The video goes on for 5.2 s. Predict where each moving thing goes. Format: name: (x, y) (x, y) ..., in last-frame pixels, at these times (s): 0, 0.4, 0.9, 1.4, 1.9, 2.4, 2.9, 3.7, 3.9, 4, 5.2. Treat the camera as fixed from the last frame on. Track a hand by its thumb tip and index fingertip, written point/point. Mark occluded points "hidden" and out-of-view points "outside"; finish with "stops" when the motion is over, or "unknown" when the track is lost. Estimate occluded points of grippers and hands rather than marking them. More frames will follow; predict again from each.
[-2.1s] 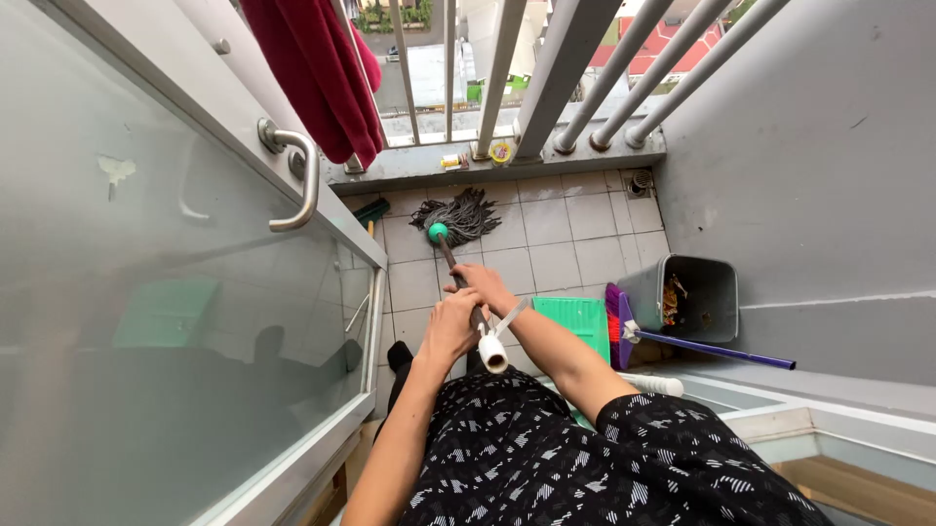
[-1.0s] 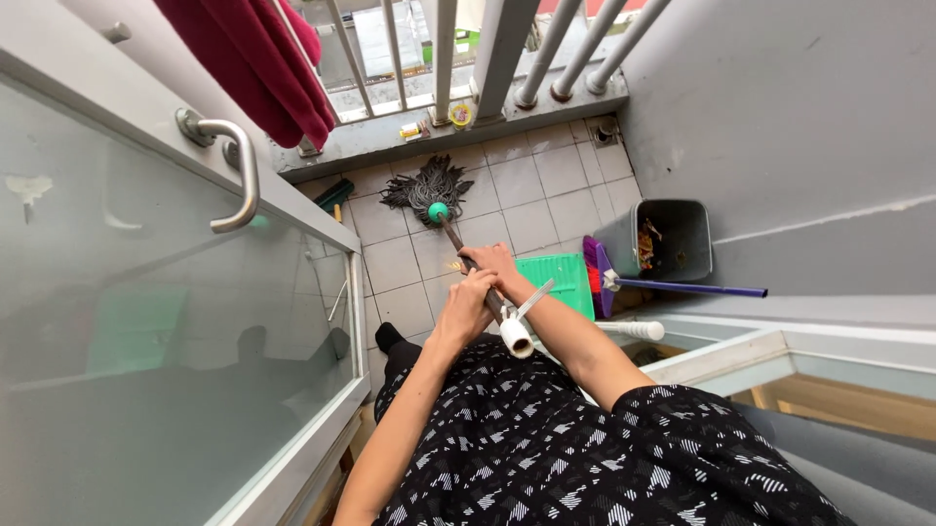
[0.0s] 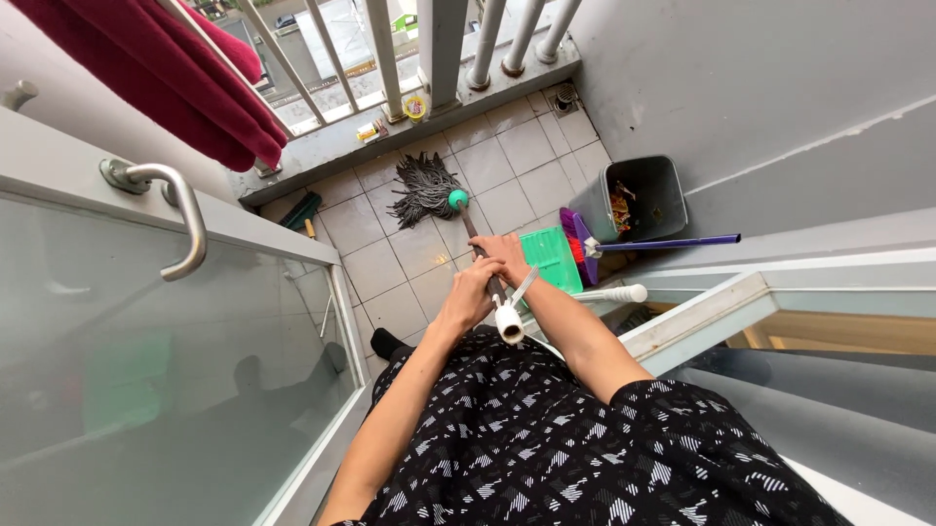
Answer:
grey string mop with green collar and dark handle: (471, 228) (482, 220) (504, 215) (523, 218) (542, 219) (541, 222) (528, 237) (536, 228) (538, 221) (539, 219) (550, 165)
left hand: (501, 283)/(504, 273) (511, 279)/(514, 268) (523, 279)/(528, 265) (534, 277)/(541, 265) (544, 274)/(552, 263) (543, 282)/(549, 272) (513, 301)/(522, 294) (528, 302)/(538, 293) (530, 297)/(541, 287) (530, 294)/(542, 283) (543, 239)/(549, 228)
right hand: (475, 258)/(469, 244) (485, 251)/(480, 238) (504, 249)/(501, 234) (517, 249)/(514, 234) (530, 248)/(528, 234) (525, 253)/(527, 239) (520, 263)/(522, 254) (522, 256)/(523, 252) (524, 252)/(533, 246) (525, 250)/(533, 244) (537, 203)/(546, 197)

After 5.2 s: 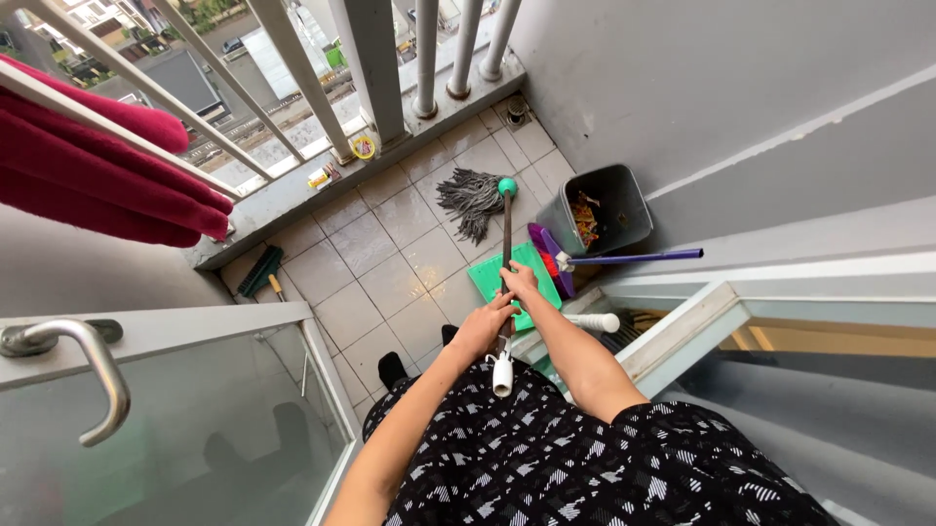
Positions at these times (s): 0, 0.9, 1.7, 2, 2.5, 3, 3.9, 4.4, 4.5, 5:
grey string mop with green collar and dark handle: (507, 237) (512, 201) (515, 197) (520, 183) (526, 167) (528, 178) (511, 226) (497, 261) (496, 269) (482, 290)
left hand: (511, 327)/(515, 314) (512, 283)/(522, 272) (512, 279)/(521, 263) (524, 256)/(526, 239) (543, 246)/(541, 234) (532, 264)/(541, 246) (516, 317)/(528, 300) (510, 360)/(516, 339) (509, 367)/(516, 345) (499, 384)/(504, 369)
right hand: (501, 271)/(510, 259) (508, 236)/(500, 244) (507, 240)/(504, 236) (512, 218)/(509, 217) (522, 207)/(521, 202) (522, 224)/(531, 207) (507, 267)/(529, 224) (486, 291)/(504, 270) (484, 300)/(502, 279) (474, 327)/(487, 303)

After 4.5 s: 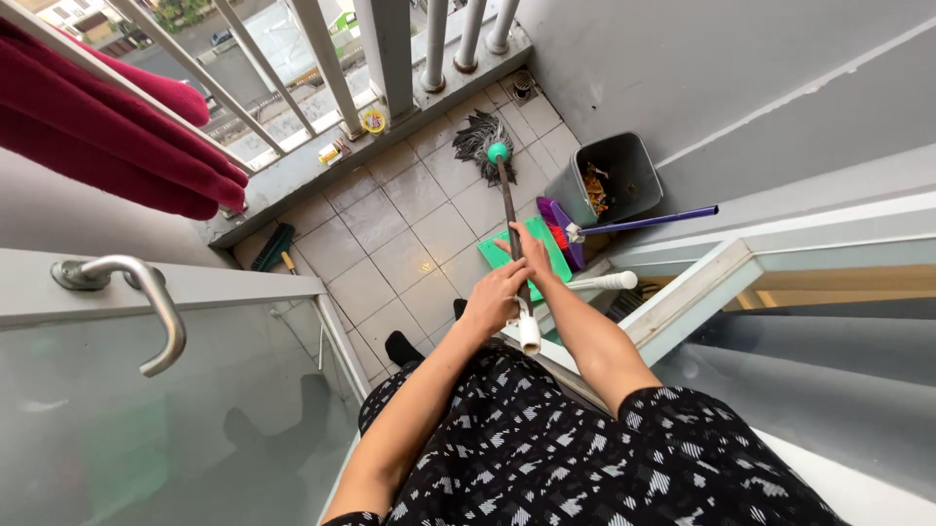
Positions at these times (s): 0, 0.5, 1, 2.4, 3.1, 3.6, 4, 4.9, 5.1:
grey string mop with green collar and dark handle: (509, 206) (495, 227) (483, 240) (433, 266) (408, 270) (390, 279) (370, 285) (329, 300) (322, 308)
left hand: (524, 294)/(531, 273) (513, 315)/(519, 300) (510, 323)/(505, 315) (458, 349)/(454, 341) (436, 354)/(432, 346) (421, 364)/(420, 352) (406, 363)/(404, 354) (375, 366)/(369, 359) (374, 369)/(366, 366)
right hand: (496, 243)/(513, 223) (485, 269)/(498, 247) (473, 277)/(489, 256) (430, 302)/(440, 279) (409, 309)/(418, 282) (406, 312)/(401, 292) (392, 308)/(383, 294) (359, 324)/(348, 306) (355, 331)/(344, 312)

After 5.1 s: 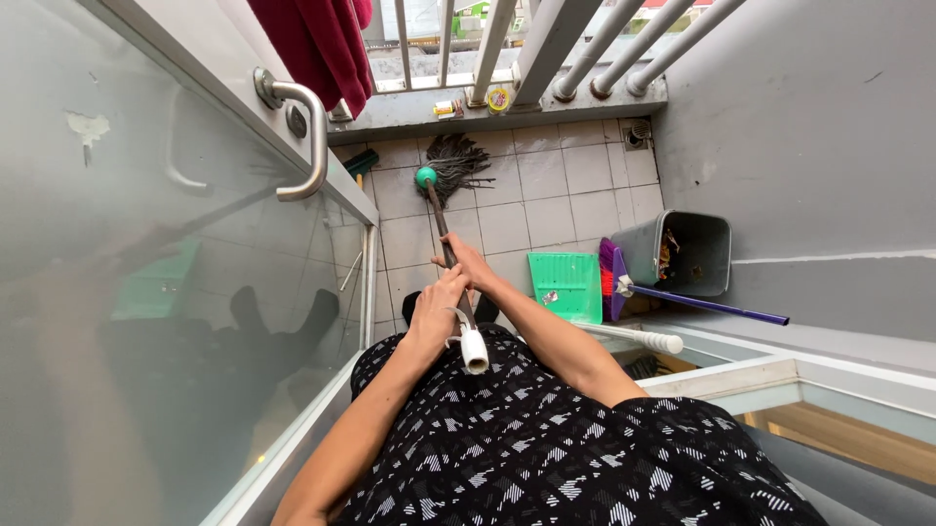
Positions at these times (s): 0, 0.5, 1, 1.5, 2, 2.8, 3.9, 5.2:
grey string mop with green collar and dark handle: (440, 222) (428, 232) (437, 237) (447, 242) (469, 246) (503, 245) (540, 246) (601, 265)
left hand: (471, 292)/(464, 286) (468, 302)/(460, 298) (477, 321)/(477, 305) (485, 328)/(493, 303) (504, 327)/(513, 306) (534, 330)/(541, 320) (559, 331)/(567, 323) (602, 343)/(615, 337)
right hand: (444, 260)/(442, 240) (436, 271)/(432, 252) (445, 272)/(440, 259) (457, 276)/(452, 264) (476, 279)/(472, 267) (500, 275)/(501, 269) (531, 276)/(533, 269) (577, 291)/(579, 287)

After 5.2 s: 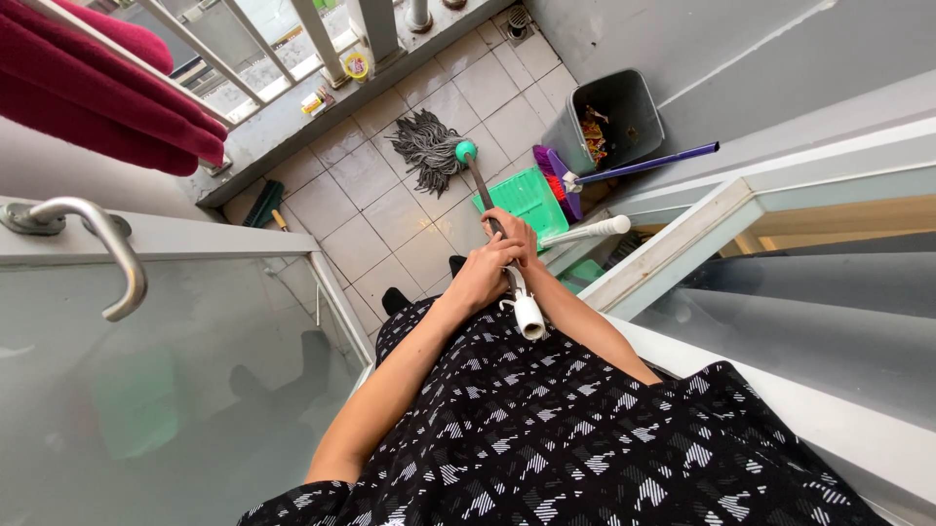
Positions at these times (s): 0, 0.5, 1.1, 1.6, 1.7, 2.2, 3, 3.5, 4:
grey string mop with green collar and dark handle: (483, 191) (504, 185) (518, 168) (511, 161) (512, 164) (504, 170) (470, 197) (459, 211) (462, 221)
left hand: (512, 274)/(520, 262) (525, 266)/(536, 256) (524, 265)/(540, 247) (523, 274)/(532, 259) (518, 276)/(529, 260) (513, 284)/(523, 272) (493, 314)/(497, 303) (482, 316)/(484, 309) (475, 320)/(481, 313)
right hand: (484, 226)/(485, 220) (500, 219)/(503, 213) (511, 202)/(512, 199) (506, 202)/(505, 197) (505, 203)/(504, 198) (497, 210)/(498, 204) (469, 236)/(470, 231) (457, 249)/(459, 243) (464, 264)/(459, 249)

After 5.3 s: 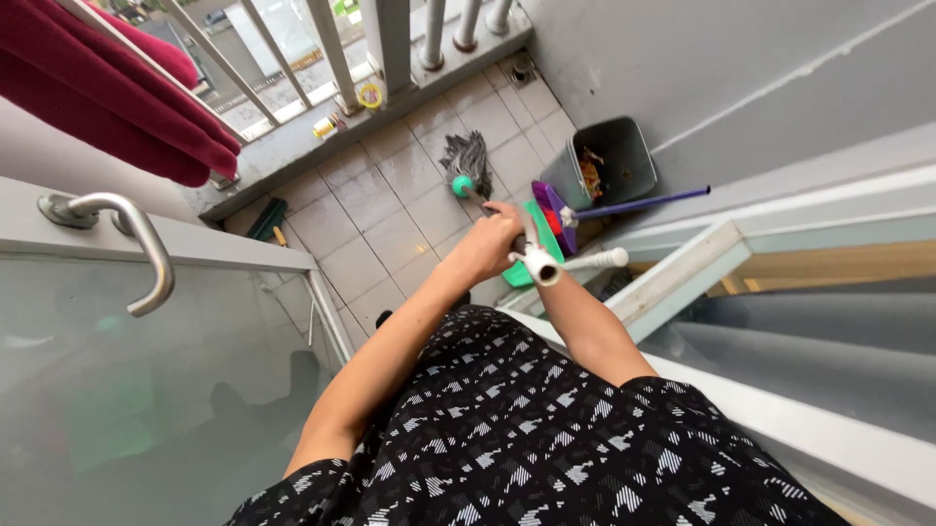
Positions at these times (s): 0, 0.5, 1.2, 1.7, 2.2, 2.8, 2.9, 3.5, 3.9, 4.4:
grey string mop with green collar and dark handle: (484, 203) (492, 179) (511, 139) (506, 100) (485, 126) (485, 139) (485, 134) (483, 152) (489, 159) (490, 159)
left hand: (513, 255)/(517, 244) (552, 227)/(560, 221) (569, 219)/(577, 214) (554, 208)/(565, 195) (517, 203)/(518, 192) (505, 199)/(516, 186) (509, 199)/(514, 187) (488, 212)/(502, 195) (489, 231)/(505, 206) (489, 230)/(502, 213)
right hand: (500, 223)/(493, 208) (500, 185)/(500, 171) (515, 153)/(520, 145) (511, 119)/(512, 108) (489, 159)/(490, 144) (483, 179)/(487, 160) (478, 178)/(488, 156) (475, 187)/(486, 172) (482, 193)/(485, 186) (480, 196)/(481, 191)

